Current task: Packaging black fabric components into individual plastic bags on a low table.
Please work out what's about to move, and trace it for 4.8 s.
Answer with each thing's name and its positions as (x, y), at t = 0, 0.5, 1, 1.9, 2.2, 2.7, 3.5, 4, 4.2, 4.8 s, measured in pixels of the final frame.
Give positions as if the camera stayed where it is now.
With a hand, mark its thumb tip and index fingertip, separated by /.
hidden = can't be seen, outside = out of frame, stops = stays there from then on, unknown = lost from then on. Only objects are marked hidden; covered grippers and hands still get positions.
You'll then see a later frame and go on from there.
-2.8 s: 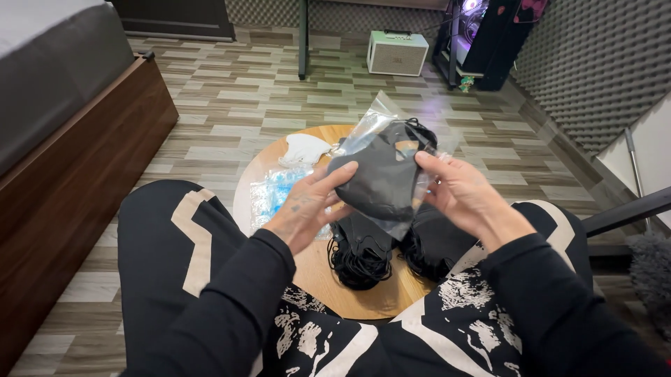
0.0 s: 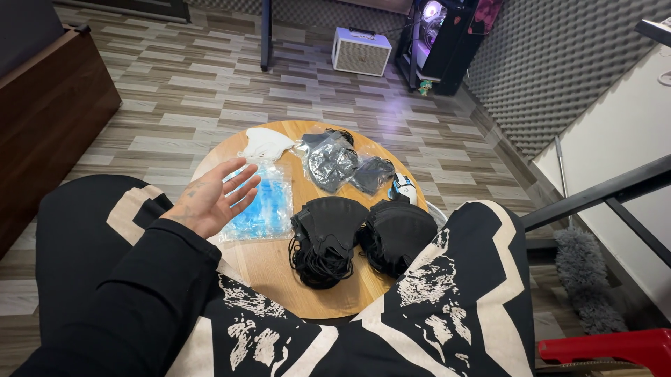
black fabric mask: hidden hidden hidden (324, 214) (329, 210) (322, 196) (287, 204) (286, 206) (287, 206) (279, 197)
black fabric mask: hidden hidden hidden hidden hidden hidden (329, 216) (329, 216) (331, 213) (355, 177)
left hand: (235, 160)/(241, 163) (239, 165)/(243, 169) (242, 167)/(245, 171) (278, 218)/(278, 217) (281, 217)/(281, 216) (306, 181)/(302, 184) (276, 194)/(276, 198) (277, 197)/(277, 202) (277, 196)/(278, 202) (269, 183)/(266, 193)

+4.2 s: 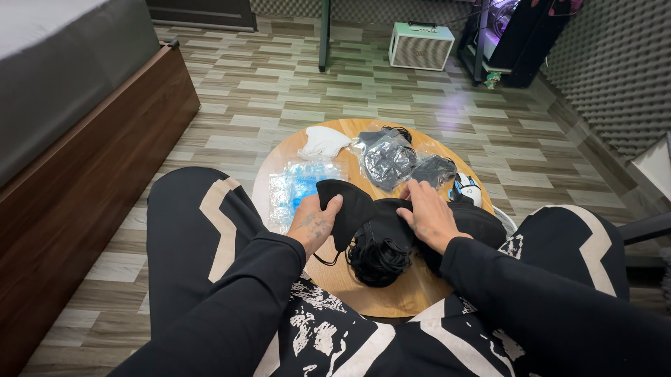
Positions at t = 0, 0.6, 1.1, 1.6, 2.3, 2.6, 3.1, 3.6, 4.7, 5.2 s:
black fabric mask: (345, 205) (338, 196) (337, 180) hidden hidden hidden hidden hidden hidden hidden
black fabric mask: (388, 215) (417, 179) (364, 210) (365, 206) (371, 209) (370, 207) (345, 199) (346, 200) (339, 192) (338, 181)
black fabric mask: hidden hidden hidden hidden hidden hidden (382, 223) (382, 223) (411, 202) (375, 208)
left hand: (337, 196)/(335, 202) (330, 182)/(326, 192) (352, 189)/(352, 200) (346, 173)/(353, 195) (343, 170)/(348, 170) (353, 172)/(359, 178) (335, 189)/(333, 198) (338, 192)/(335, 199) (327, 183)/(324, 192) (357, 193)/(361, 207)
right hand: (400, 212)/(407, 201) (440, 164)/(439, 161) (375, 192)/(379, 186) (380, 183)/(384, 178) (383, 186)/(374, 188) (383, 182)/(376, 182) (384, 214)/(389, 200) (390, 217)/(398, 202) (420, 181)/(413, 177) (379, 183)/(384, 181)

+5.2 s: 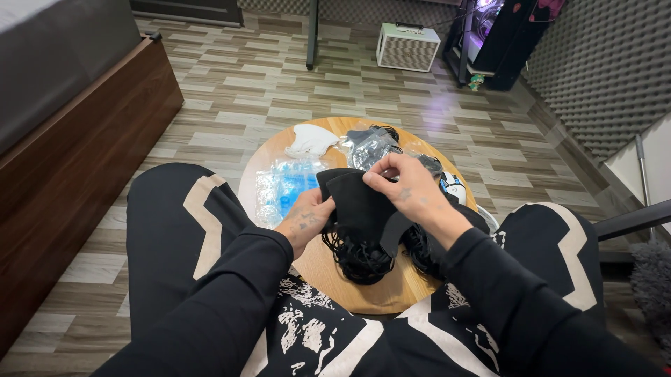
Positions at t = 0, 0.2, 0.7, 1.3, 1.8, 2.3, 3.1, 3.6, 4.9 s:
black fabric mask: (363, 204) (359, 203) (360, 208) (363, 205) (363, 204) (357, 206) (329, 193) (321, 188) hidden
black fabric mask: hidden hidden hidden hidden hidden hidden (368, 217) (392, 193) (355, 203)
left hand: (345, 190)/(349, 204) (348, 187)/(353, 204) (345, 179)/(353, 198) (334, 170)/(340, 167) (333, 167)/(341, 164) (349, 196)/(348, 207) (323, 185)/(316, 194) (313, 180)/(309, 190) (337, 178)/(346, 197)
right hand: (367, 180)/(372, 178) (364, 182)/(369, 180) (367, 182)/(365, 179) (370, 181)/(365, 184) (370, 180)/(364, 184) (371, 177)/(368, 182) (376, 216)/(383, 201) (400, 175)/(403, 169) (357, 169)/(357, 170)

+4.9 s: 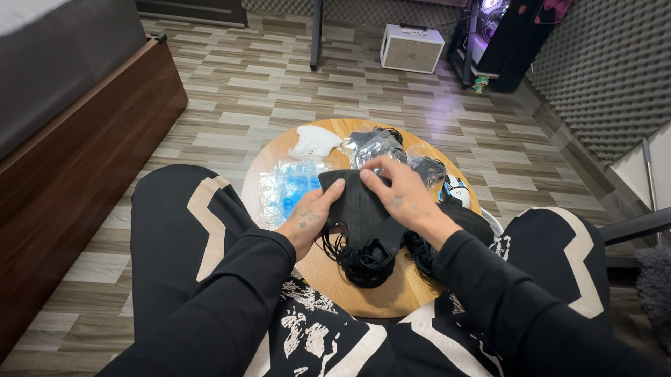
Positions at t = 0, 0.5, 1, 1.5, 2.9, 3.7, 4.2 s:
black fabric mask: (360, 206) (363, 206) (363, 208) (330, 196) (324, 187) (325, 179) hidden
black fabric mask: hidden hidden hidden (372, 226) (415, 192) (359, 206) (360, 209)
left hand: (342, 181)/(351, 200) (332, 169)/(339, 168) (330, 169)/(344, 171) (323, 187)/(317, 200) (318, 177)/(314, 190) (348, 181)/(354, 204) (345, 180)/(351, 202)
right hand: (362, 173)/(363, 173) (374, 181)/(365, 185) (369, 182)/(366, 190) (374, 198)/(378, 197) (428, 177)/(419, 169) (362, 181)/(369, 177) (372, 178)/(369, 180)

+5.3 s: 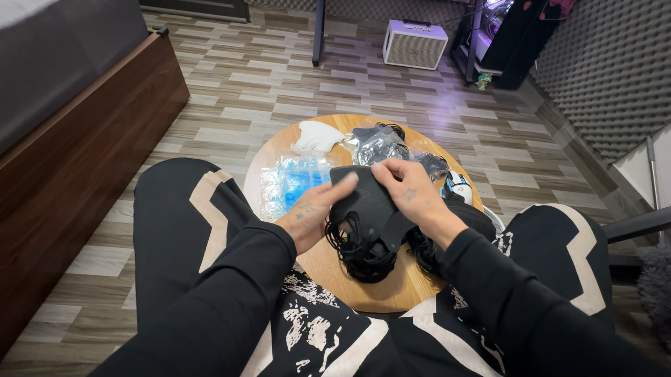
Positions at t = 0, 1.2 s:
black fabric mask: (364, 200) (340, 189)
left hand: (351, 178)/(357, 184) (325, 182)/(328, 186)
right hand: (376, 165)/(371, 175) (385, 203)/(389, 196)

